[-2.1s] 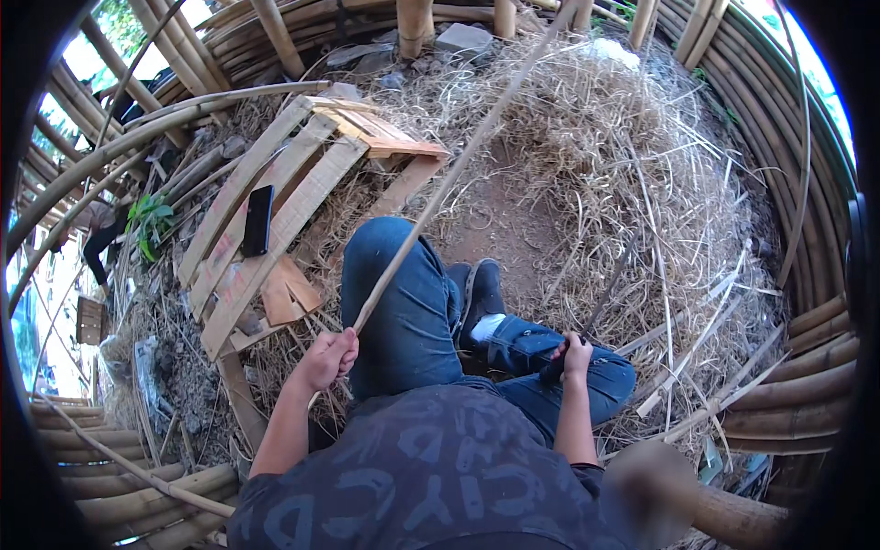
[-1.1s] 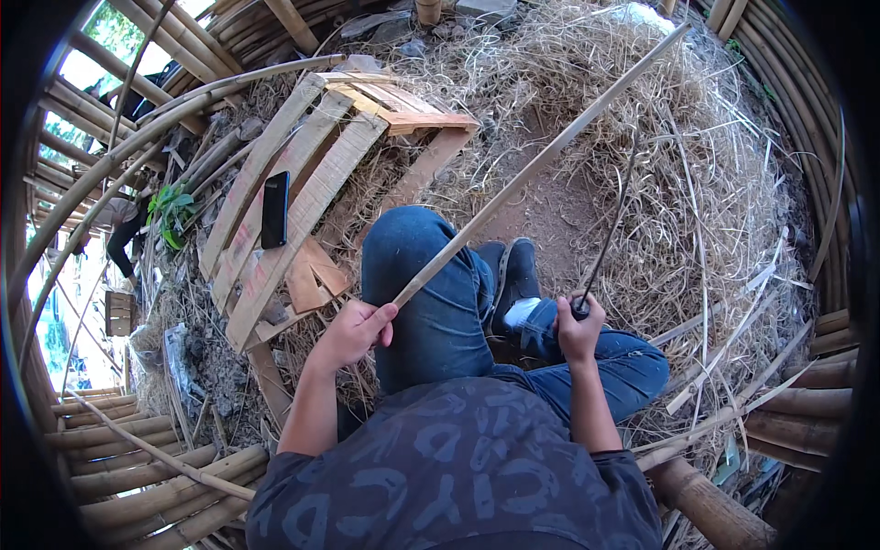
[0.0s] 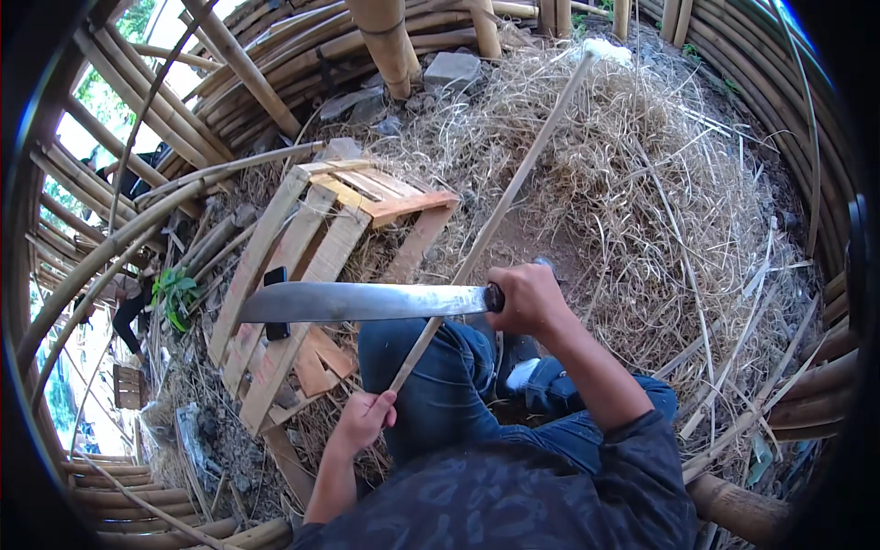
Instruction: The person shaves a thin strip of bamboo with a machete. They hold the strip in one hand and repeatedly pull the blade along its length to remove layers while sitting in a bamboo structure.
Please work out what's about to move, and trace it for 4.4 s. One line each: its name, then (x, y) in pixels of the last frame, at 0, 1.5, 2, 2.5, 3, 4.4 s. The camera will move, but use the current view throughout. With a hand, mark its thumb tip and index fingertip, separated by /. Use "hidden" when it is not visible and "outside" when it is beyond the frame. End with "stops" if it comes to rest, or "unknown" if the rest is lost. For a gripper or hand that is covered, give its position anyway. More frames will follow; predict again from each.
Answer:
long thin bamboo strip: (474, 256) (455, 215) (481, 222) (474, 229) (484, 257) (491, 261)
machete with black handle: (399, 300) (452, 224) (484, 179) (547, 157) (591, 164) (610, 309)
left hand: (393, 394)/(390, 424) (373, 390)/(375, 422) (379, 388)/(377, 421) (375, 386)/(370, 418) stops
right hand: (490, 308)/(502, 292) (529, 229)/(532, 222) (548, 238)/(552, 230) (568, 231)/(572, 228) (585, 215)/(585, 227) (592, 327)/(591, 335)

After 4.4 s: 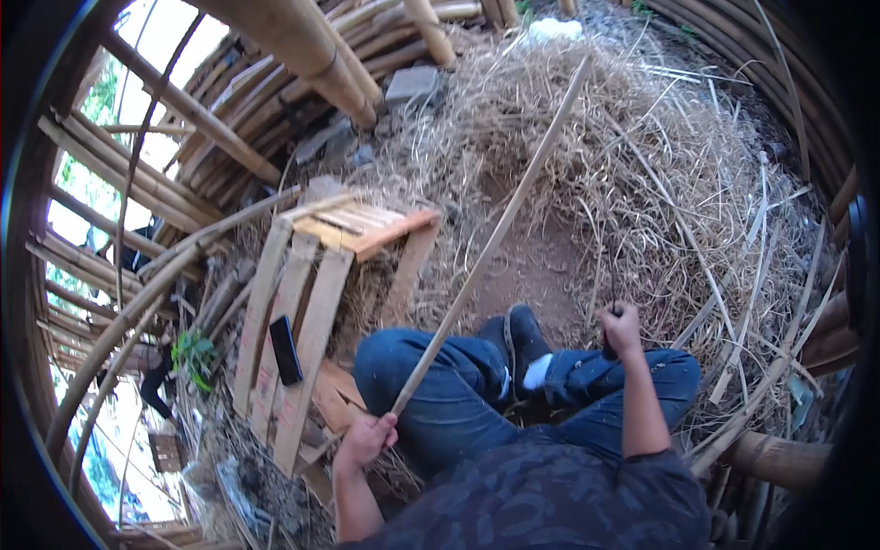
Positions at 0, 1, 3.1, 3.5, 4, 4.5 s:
long thin bamboo strip: (478, 268) (457, 295) (450, 300) (450, 278) (449, 282) (439, 274)
machete with black handle: (613, 289) (442, 305) (367, 342) (408, 176) (408, 154) (372, 257)
left hand: (392, 413)/(389, 445) (407, 413)/(414, 444) (417, 418)/(415, 445) stops
right hand: (599, 311)/(600, 319) (526, 365)/(538, 353) (463, 323)/(463, 312) (486, 239)/(495, 238) (493, 202)/(499, 199) (476, 260)/(479, 256)

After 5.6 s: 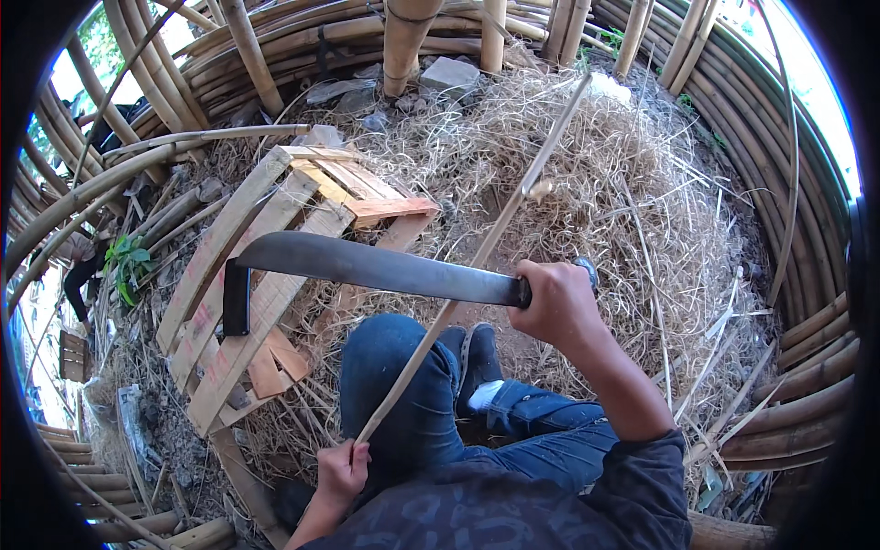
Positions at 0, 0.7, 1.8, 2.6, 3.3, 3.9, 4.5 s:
long thin bamboo strip: (477, 261) (475, 264) (474, 263) (508, 312) (454, 365) (502, 396) (494, 387)
machete with black handle: (410, 272) (388, 345) (551, 132) (591, 227) (690, 344) (576, 335) (533, 287)
left hand: (363, 441)/(360, 455) (365, 440)/(358, 456) (361, 435)/(351, 449) (333, 471)/(324, 489) (303, 431)/(291, 439) (365, 455)/(352, 462) (350, 469)/(332, 478)
right hand: (518, 296)/(524, 285) (491, 335)/(500, 321) (622, 199)/(620, 197) (593, 273)/(598, 282) (650, 397)/(644, 408) (592, 436)/(624, 433) (569, 367)/(596, 369)

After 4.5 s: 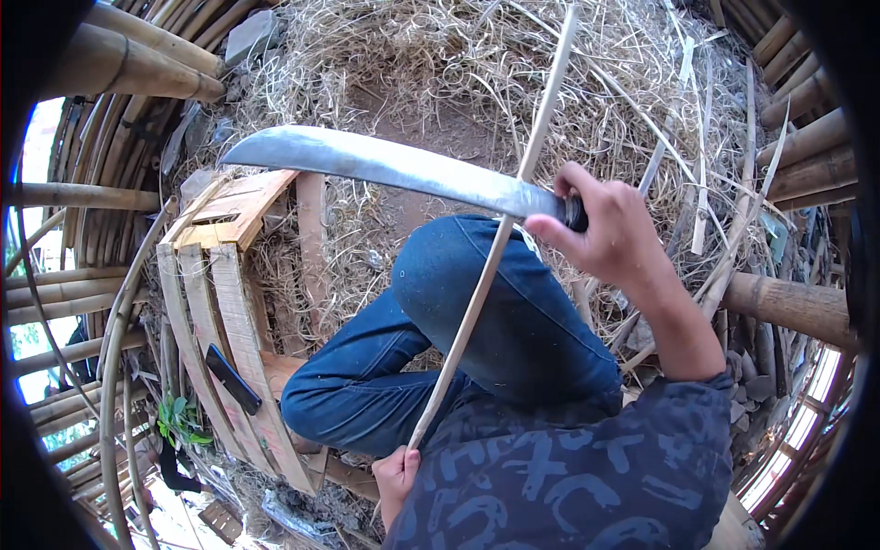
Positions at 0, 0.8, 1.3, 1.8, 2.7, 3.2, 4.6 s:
long thin bamboo strip: (488, 272) (453, 305) (414, 307) (407, 306) (440, 278) (458, 263) (456, 251)
machete with black handle: (413, 168) (520, 47) (486, 67) (378, 152) (406, 111) (362, 179) (366, 125)
left hand: (415, 448)/(411, 463) (378, 432)/(368, 427) unknown
right hand: (525, 228)/(567, 201) (535, 224)/(498, 172) (507, 203)/(481, 196) (444, 300)/(434, 258) (445, 237)/(447, 232) (464, 283)/(491, 269) (468, 187)/(508, 191)

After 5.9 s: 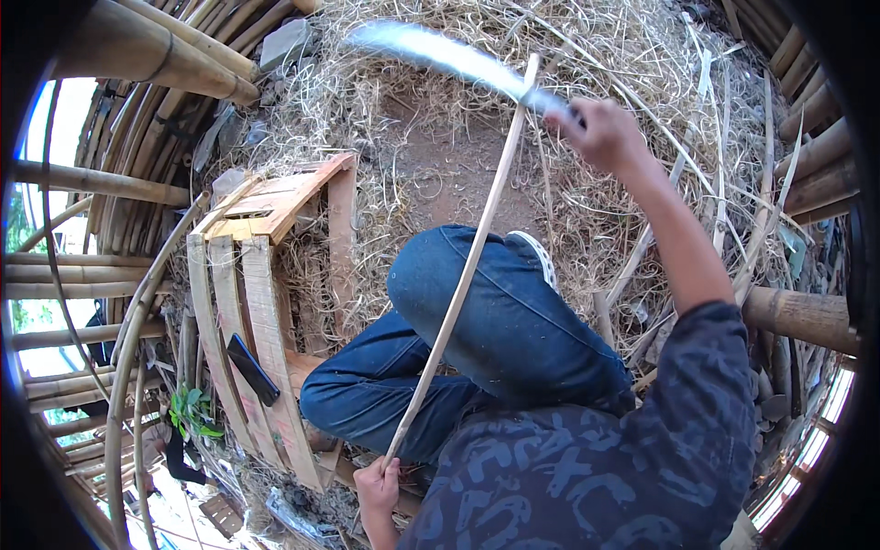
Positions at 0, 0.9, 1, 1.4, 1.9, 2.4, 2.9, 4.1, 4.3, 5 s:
long thin bamboo strip: (472, 264) (444, 250) (459, 250) (455, 267) (455, 239) (446, 261) (455, 236) (458, 232) (462, 233) (452, 238)
machete with black handle: (474, 66) (581, 133) (531, 175) (371, 250) (503, 58) (359, 247) (368, 263) (558, 163) (382, 243) (400, 112)
left hand: (393, 459)/(395, 471) (409, 390)/(420, 420) (418, 381)/(426, 409) (431, 375)/(435, 389) (426, 387)/(430, 404) (423, 390)/(430, 409) (433, 391)/(441, 421) (434, 394)/(444, 411) (439, 394)/(448, 412) (449, 394)/(453, 406)
right hand: (551, 116)/(572, 133) (586, 177)/(574, 207) (540, 211)/(545, 231) (462, 267)/(507, 239) (548, 113)/(577, 134) (442, 263)/(487, 235) (455, 266)/(497, 243) (550, 181)/(559, 204) (488, 274)/(525, 243) (485, 171)/(526, 185)

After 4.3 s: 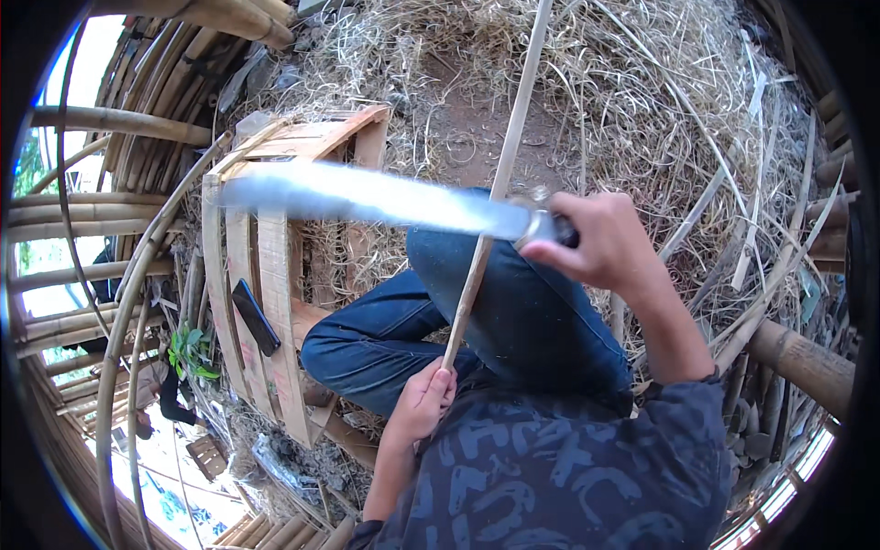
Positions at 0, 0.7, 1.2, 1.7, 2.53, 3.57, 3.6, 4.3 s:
long thin bamboo strip: (495, 203) (485, 207) (504, 210) (488, 214) (493, 224) (488, 190) (487, 193) (489, 207)
machete with black handle: (413, 202) (449, 69) (396, 236) (395, 245) (409, 240) (405, 232) (402, 241) (415, 199)
left hand: (446, 367)/(451, 386) (456, 368)/(458, 381) (462, 364)/(460, 373) (468, 374)/(467, 399) (467, 379)/(463, 390) (459, 383)/(459, 391) (459, 383)/(460, 392) (460, 393)/(462, 404)
right hand: (521, 253)/(561, 226) (532, 144)/(570, 166) (501, 267)/(550, 241) (495, 264)/(551, 229) (503, 263)/(563, 235) (495, 215)/(541, 190) (484, 243)/(535, 204) (500, 192)/(542, 161)

